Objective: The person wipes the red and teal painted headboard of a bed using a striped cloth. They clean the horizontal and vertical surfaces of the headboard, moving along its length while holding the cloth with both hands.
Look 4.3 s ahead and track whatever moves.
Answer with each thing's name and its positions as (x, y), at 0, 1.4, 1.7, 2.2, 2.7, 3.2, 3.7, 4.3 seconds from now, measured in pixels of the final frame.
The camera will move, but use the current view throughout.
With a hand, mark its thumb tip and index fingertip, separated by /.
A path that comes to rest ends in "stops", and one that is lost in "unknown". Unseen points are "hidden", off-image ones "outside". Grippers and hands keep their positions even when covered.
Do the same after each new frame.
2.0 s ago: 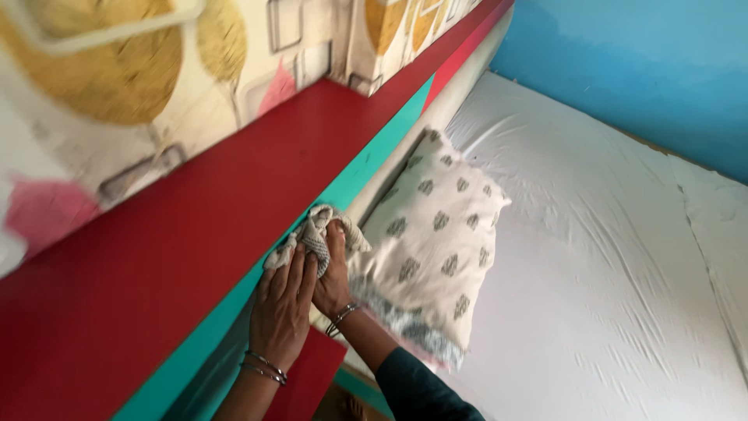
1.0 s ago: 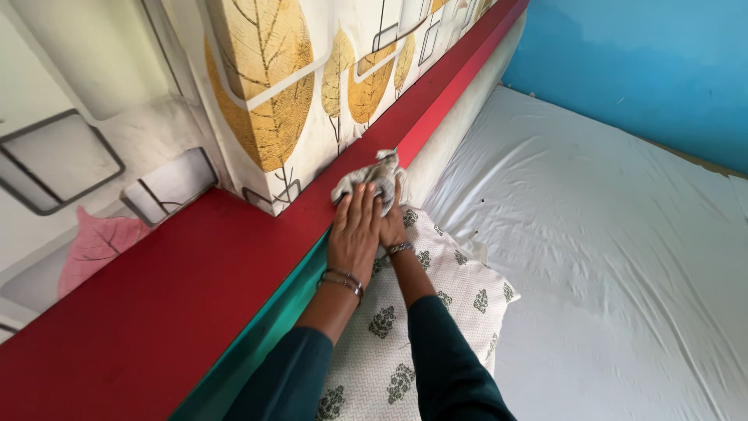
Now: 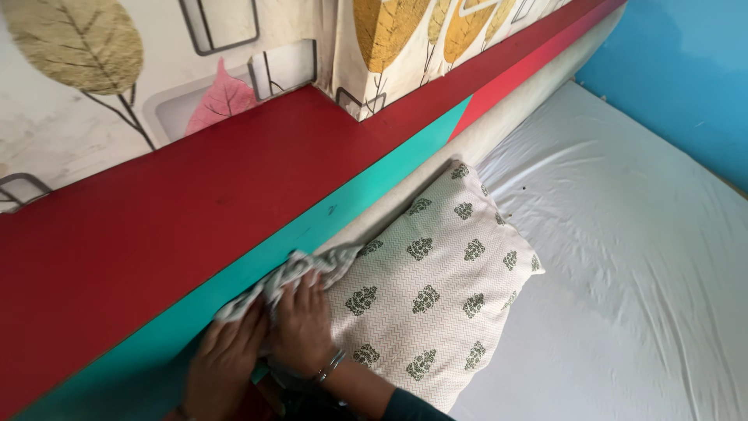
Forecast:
striped grey and white cloth: (286, 278) (402, 80) (425, 54) (449, 50) (364, 109) (318, 90) (192, 150) outside
left hand: (260, 342)/(261, 314) (402, 136)/(397, 96) (426, 120)/(421, 62) (458, 117)/(446, 58) (390, 191)/(350, 143) (375, 167)/(304, 106) (244, 229)/(179, 190) (77, 324)/outside
right hand: (275, 322)/(292, 275) (408, 87)/(399, 76) (431, 60)/(428, 48) (450, 58)/(454, 54) (357, 126)/(361, 121) (325, 110)/(323, 100) (203, 163)/(201, 134) outside

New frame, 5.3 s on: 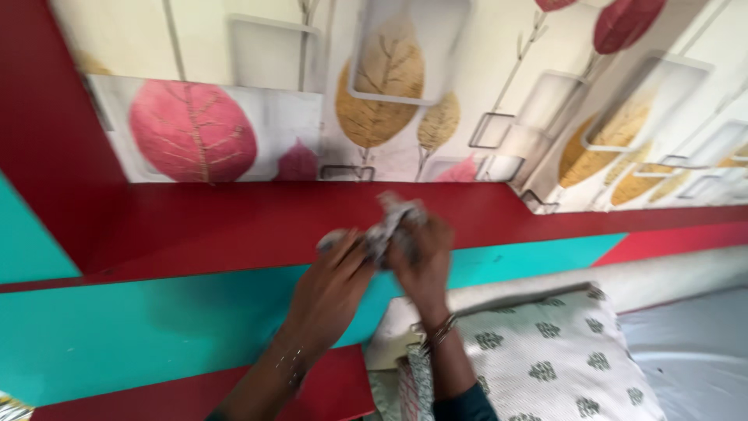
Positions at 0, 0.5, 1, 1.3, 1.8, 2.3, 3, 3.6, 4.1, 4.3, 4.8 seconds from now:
striped grey and white cloth: (383, 230) (394, 235) (127, 299) (145, 346) (388, 288) (376, 320) (115, 381) outside outside outside outside
left hand: (361, 278)/(369, 259) (392, 290)/(373, 243) (116, 358)/(90, 318) (153, 406)/(117, 360) (364, 319)/(384, 295) (331, 346)/(356, 327) outside/(91, 406) outside outside outside outside
right hand: (394, 247)/(404, 222) (394, 253)/(407, 230) (121, 356)/(117, 308) (146, 390)/(154, 347) (383, 300)/(408, 272) (364, 331)/(414, 301) outside/(106, 362) outside outside/(327, 409) outside/(376, 402) outside

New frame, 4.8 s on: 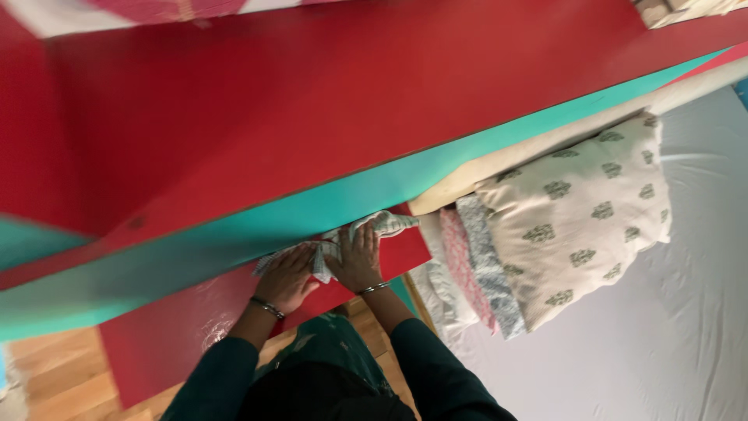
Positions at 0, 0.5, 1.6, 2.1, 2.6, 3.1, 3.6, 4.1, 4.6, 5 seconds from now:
striped grey and white cloth: (330, 248) (146, 372) (352, 261) (197, 358) (220, 393) (303, 281) (245, 375) (313, 295) (266, 341) (375, 202)
left hand: (318, 282)/(317, 253) (119, 413)/(131, 383) (333, 299)/(346, 278) (174, 405)/(182, 384) outside/(198, 407) (274, 320)/(277, 307) (216, 397)/(213, 378) (304, 319)/(306, 309) (254, 380)/(243, 348) (338, 244)/(345, 215)
right hand: (326, 257)/(347, 224) (162, 398)/(148, 361) (358, 283)/(371, 257) (227, 399)/(209, 351) (264, 398)/(255, 360) (307, 312)/(310, 280) (273, 385)/(258, 372) (335, 313)/(331, 296) (303, 352)/(292, 331) (391, 221)/(407, 188)

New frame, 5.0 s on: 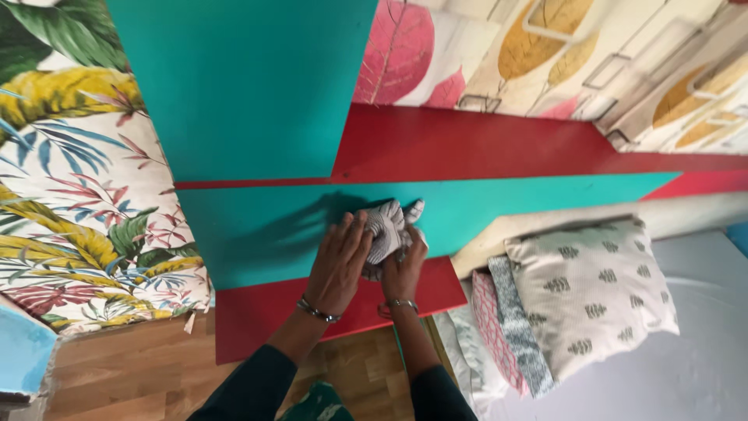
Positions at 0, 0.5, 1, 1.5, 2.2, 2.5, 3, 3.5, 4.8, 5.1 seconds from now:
striped grey and white cloth: (387, 232) (315, 234) (371, 203) (199, 247) (411, 188) (463, 186) (376, 223) (503, 185) (404, 193) (371, 199)
left hand: (357, 256)/(366, 232) (300, 268)/(293, 248) (328, 266)/(337, 236) (238, 294)/(221, 267) (388, 233)/(407, 208) (428, 217)/(452, 201) (350, 242)/(369, 227) (474, 209)/(485, 198) (381, 216)/(385, 204) (362, 220)/(363, 208)
right hand: (395, 256)/(410, 228) (314, 246)/(323, 225) (336, 219)/(367, 187) (206, 280)/(199, 249) (404, 216)/(433, 184) (449, 203)/(459, 181) (379, 248)/(396, 219) (496, 197)/(511, 180) (403, 207)/(414, 192) (362, 229)/(365, 225)

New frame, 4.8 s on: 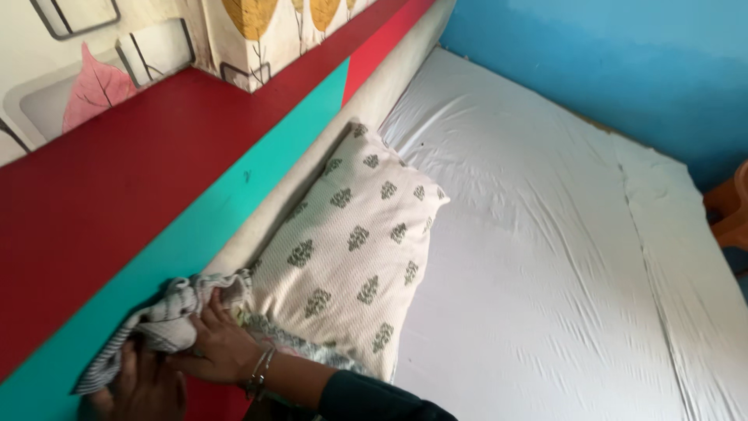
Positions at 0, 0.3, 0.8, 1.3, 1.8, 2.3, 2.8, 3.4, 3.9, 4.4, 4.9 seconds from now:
striped grey and white cloth: (167, 322) (139, 366) (249, 408) (366, 405) (485, 408) outside outside (563, 342) (508, 262) (429, 202) (375, 132)
left hand: (174, 368)/(166, 344) (152, 407)/(141, 386) outside/(239, 411) outside/(369, 395) outside/(478, 405) outside outside (576, 386)/(575, 353) (519, 303)/(512, 275) (435, 236)/(430, 213) (376, 159)/(371, 130)
right hand: (173, 364)/(172, 317) (164, 416)/(172, 384) outside/(267, 392) outside/(375, 393) outside/(493, 409) outside outside/(588, 419) (574, 363)/(572, 345) (521, 275)/(517, 259) (443, 213)/(437, 203) (387, 141)/(382, 121)

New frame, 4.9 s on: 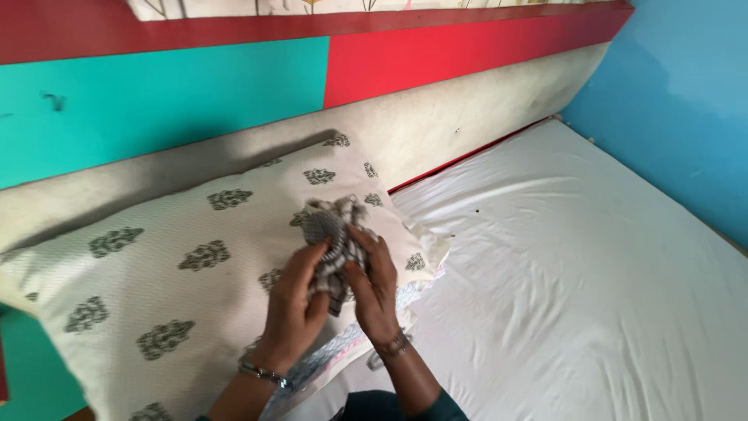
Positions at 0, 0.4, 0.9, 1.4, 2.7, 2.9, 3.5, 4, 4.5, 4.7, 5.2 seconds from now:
striped grey and white cloth: (334, 243) (299, 219) (259, 229) (258, 237) (418, 223) (392, 176) (160, 102) (356, 86) (321, 67) (288, 55) (389, 25)
left hand: (321, 287)/(325, 239) (287, 253)/(290, 219) (238, 261)/(232, 231) (248, 259)/(243, 227) (381, 235)/(390, 214) (343, 188)/(352, 164) (159, 168)/(130, 118) (366, 115)/(353, 84) (337, 96)/(323, 70) (301, 87)/(291, 70) (402, 48)/(394, 30)
right hand: (349, 266)/(353, 230) (307, 235)/(308, 215) (270, 247)/(270, 223) (269, 247)/(267, 222) (446, 221)/(445, 197) (427, 177)/(425, 150) (200, 127)/(193, 78) (388, 86)/(392, 65) (342, 93)/(343, 77) (315, 79)/(321, 70) (404, 48)/(410, 40)

